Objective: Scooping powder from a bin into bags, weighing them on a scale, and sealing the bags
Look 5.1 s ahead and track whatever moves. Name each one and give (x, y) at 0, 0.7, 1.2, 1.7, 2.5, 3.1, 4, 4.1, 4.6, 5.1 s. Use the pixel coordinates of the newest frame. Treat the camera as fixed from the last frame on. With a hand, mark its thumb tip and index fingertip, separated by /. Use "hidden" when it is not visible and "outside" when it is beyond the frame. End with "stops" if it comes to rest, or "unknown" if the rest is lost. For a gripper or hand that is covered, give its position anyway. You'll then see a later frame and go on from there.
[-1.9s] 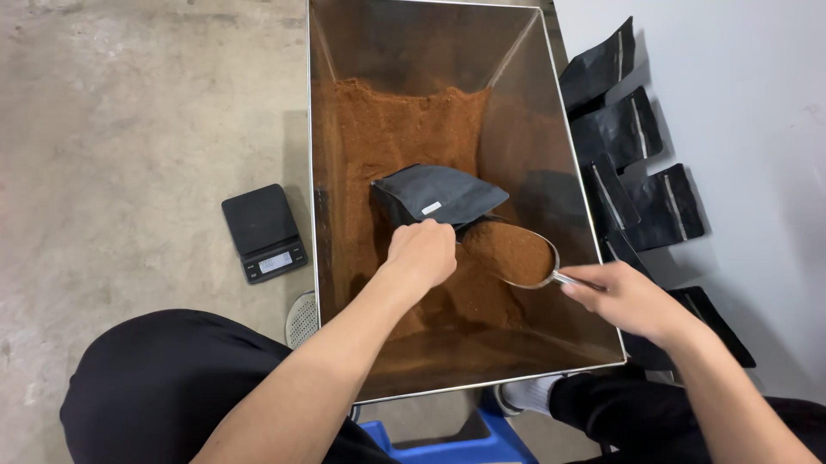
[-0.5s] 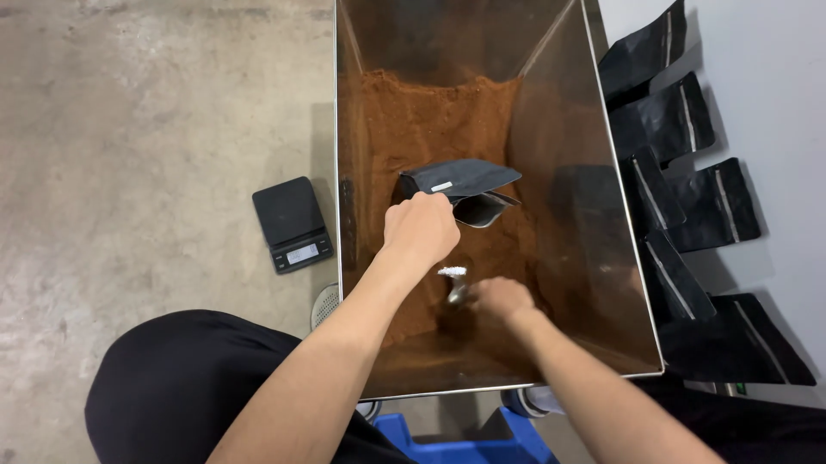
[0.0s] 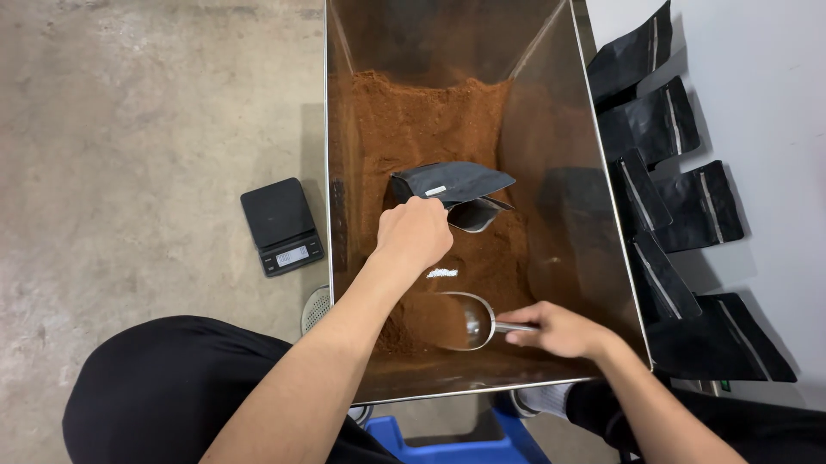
metal scoop: (467, 322) (521, 250) (551, 240) (497, 245) (463, 308) (532, 252) (499, 293) (473, 307) (429, 321) (524, 287)
left hand: (439, 215)/(430, 236) (440, 254)/(450, 266) (434, 249)/(446, 259) (439, 215)/(435, 234) (450, 216)/(442, 232) (465, 257)/(464, 276) (446, 223)/(439, 238) (447, 226)/(443, 242) (445, 229)/(447, 247) (440, 239)/(446, 253)
right hand: (504, 335)/(488, 320) (557, 266)/(582, 287) (603, 248)/(613, 279) (521, 261)/(526, 268) (506, 323)/(488, 304) (566, 280)/(554, 270) (536, 297)/(542, 289) (501, 307)/(508, 299) (463, 323)/(450, 311) (571, 316)/(560, 294)

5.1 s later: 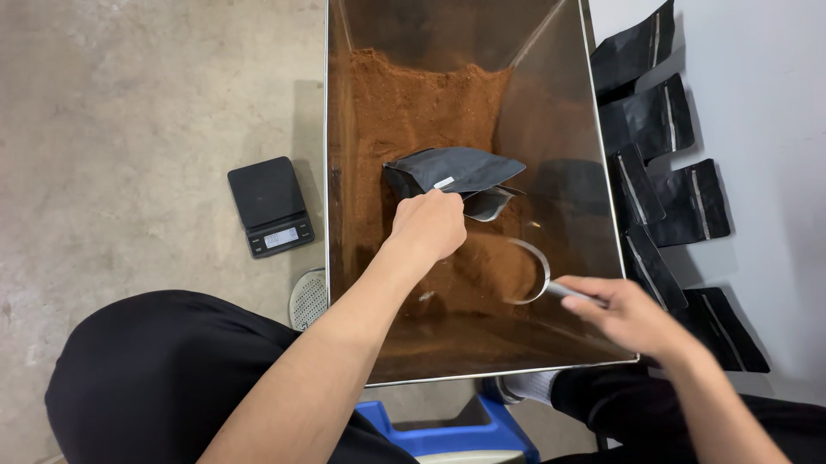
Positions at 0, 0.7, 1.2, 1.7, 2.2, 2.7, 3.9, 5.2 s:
black stand-up pouch with white label: (453, 175) (453, 181) (444, 156) (451, 156) (453, 161) (453, 172) (447, 161) (456, 164)
metal scoop: (519, 273) (536, 223) (567, 232) (472, 256) (413, 301) (483, 290) (510, 257) (489, 277)
left hand: (439, 222)/(444, 236) (443, 241)/(457, 249) (424, 195)/(433, 191) (430, 169)/(432, 186) (439, 179)/(440, 196) (440, 201)/(441, 213) (433, 193)/(439, 209) (446, 191)/(444, 215)
right hand: (565, 302)/(553, 281) (574, 229)/(594, 252) (624, 245)/(623, 273) (499, 269)/(507, 266) (445, 305)/(445, 298) (532, 316)/(517, 294) (570, 270)/(563, 276) (544, 313)/(526, 291)

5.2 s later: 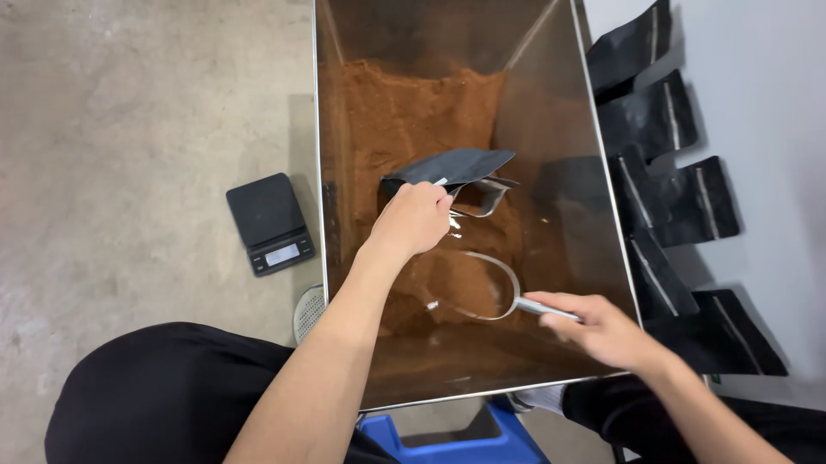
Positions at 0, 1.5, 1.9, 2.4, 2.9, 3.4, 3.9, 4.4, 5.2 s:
black stand-up pouch with white label: (449, 174) (454, 171) (471, 196) (495, 204) (480, 170) (445, 120) (419, 95) (416, 74) (443, 189)
metal scoop: (488, 289) (527, 314) (471, 280) (471, 280) (471, 280) (449, 285) (476, 192) (428, 215) (534, 300)
left hand: (440, 202)/(440, 226) (450, 163)/(429, 183) (453, 157)/(428, 188) (486, 179)/(463, 205) (462, 138)/(445, 165) (424, 82)/(403, 115) (384, 55)/(358, 98) (380, 39)/(357, 86) (423, 226)/(435, 239)
right hand: (548, 321)/(528, 299) (550, 324)/(548, 319) (540, 296)/(540, 292) (529, 186)/(526, 196) (526, 204)/(520, 208) (496, 316)/(495, 316) (497, 216)/(513, 233) (453, 245)/(452, 243) (595, 329)/(597, 358)

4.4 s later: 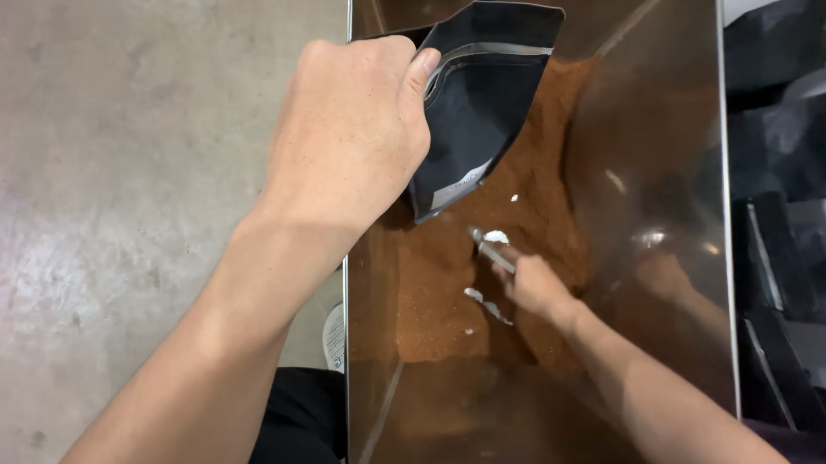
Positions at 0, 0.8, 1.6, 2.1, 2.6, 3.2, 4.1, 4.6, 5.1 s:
black stand-up pouch with white label: (471, 110) (493, 230) (489, 244) (495, 274) (485, 262) (508, 245) (515, 251) (506, 255) (493, 264)
metal scoop: (472, 235) (592, 384) (628, 365) (603, 375) (614, 384) (634, 425) (537, 351) (479, 349) (641, 364)
left hand: (425, 59)/(389, 125) (463, 270)/(477, 289) (510, 301)/(464, 256) (514, 324)/(493, 351) (506, 315)/(497, 323) (492, 213)/(472, 230) (513, 209)/(477, 227) (502, 212)/(475, 223) (496, 226)/(469, 241)
right hand: (499, 268)/(498, 262) (669, 427)/(664, 459) (708, 434)/(670, 439) (678, 390)/(665, 417) (684, 372)/(712, 415) (685, 429)/(710, 462) (592, 371)/(589, 364) (532, 360)/(525, 357) (770, 420)/(710, 411)

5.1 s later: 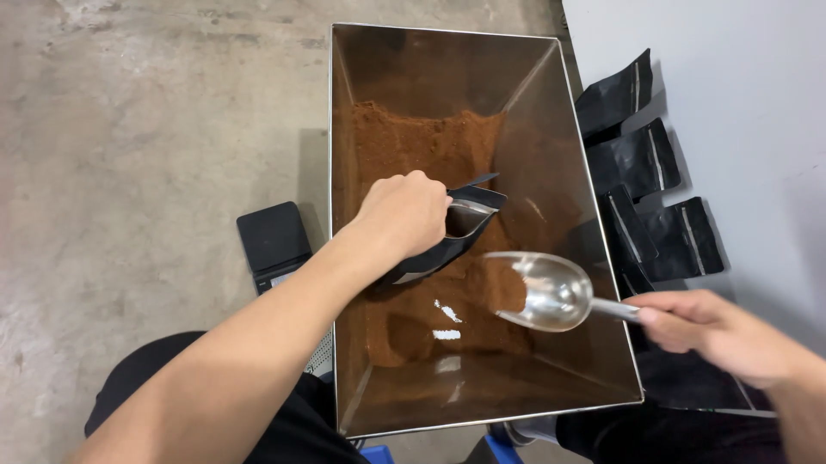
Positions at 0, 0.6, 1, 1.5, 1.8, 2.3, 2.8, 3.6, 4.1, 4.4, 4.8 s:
black stand-up pouch with white label: (445, 232) (461, 256) (469, 248) (452, 221) (456, 226) (447, 246) (470, 242) (482, 224) (478, 236) (535, 242) (580, 247)
metal scoop: (555, 293) (543, 245) (599, 239) (484, 343) (452, 329) stops
left hand: (445, 200)/(427, 219) (435, 240)/(443, 253) (446, 228)/(445, 242) (448, 185)/(433, 196) (458, 184)/(444, 197) (470, 198)/(456, 203) (494, 206)/(469, 227) (393, 163)/(378, 154) (406, 176)/(386, 164) (429, 203)/(401, 198) (457, 204)/(460, 193)
right hand: (639, 316)/(607, 325) (617, 225)/(661, 261) (719, 235)/(708, 235) (526, 343)/(527, 341) (502, 248)/(521, 213) (507, 218)/(513, 229) (484, 251)/(512, 211) (513, 194)/(511, 210) (507, 244)/(503, 248) (592, 249)/(605, 242) (663, 264)/(724, 287)

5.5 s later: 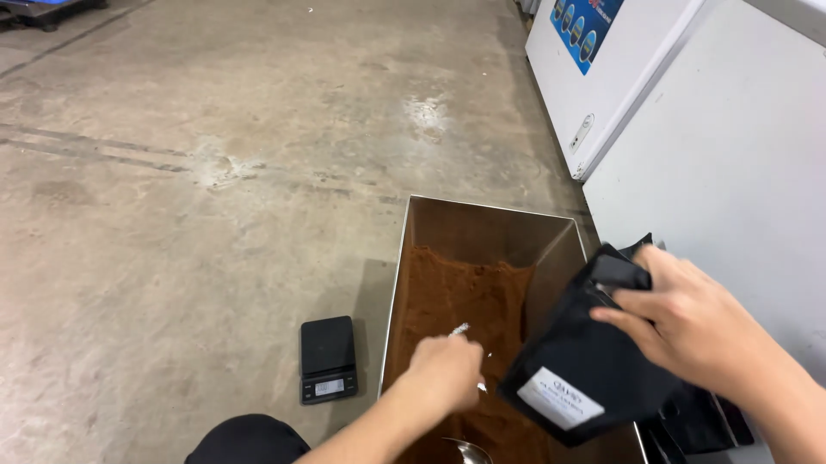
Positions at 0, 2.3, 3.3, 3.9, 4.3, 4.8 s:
black stand-up pouch with white label: (591, 354) (316, 303) (324, 315) (331, 313) (355, 266) (390, 281)
left hand: (479, 385)/(467, 373) (491, 453)/(489, 458) (306, 291)/(279, 307) (323, 288)/(302, 303) (345, 246)/(315, 271) (403, 267)/(379, 292)
right hand: (600, 318)/(637, 326) (414, 284)/(424, 272) (586, 406)/(584, 400) (554, 428)/(552, 420) (514, 395)/(507, 383) (431, 276)/(433, 273)

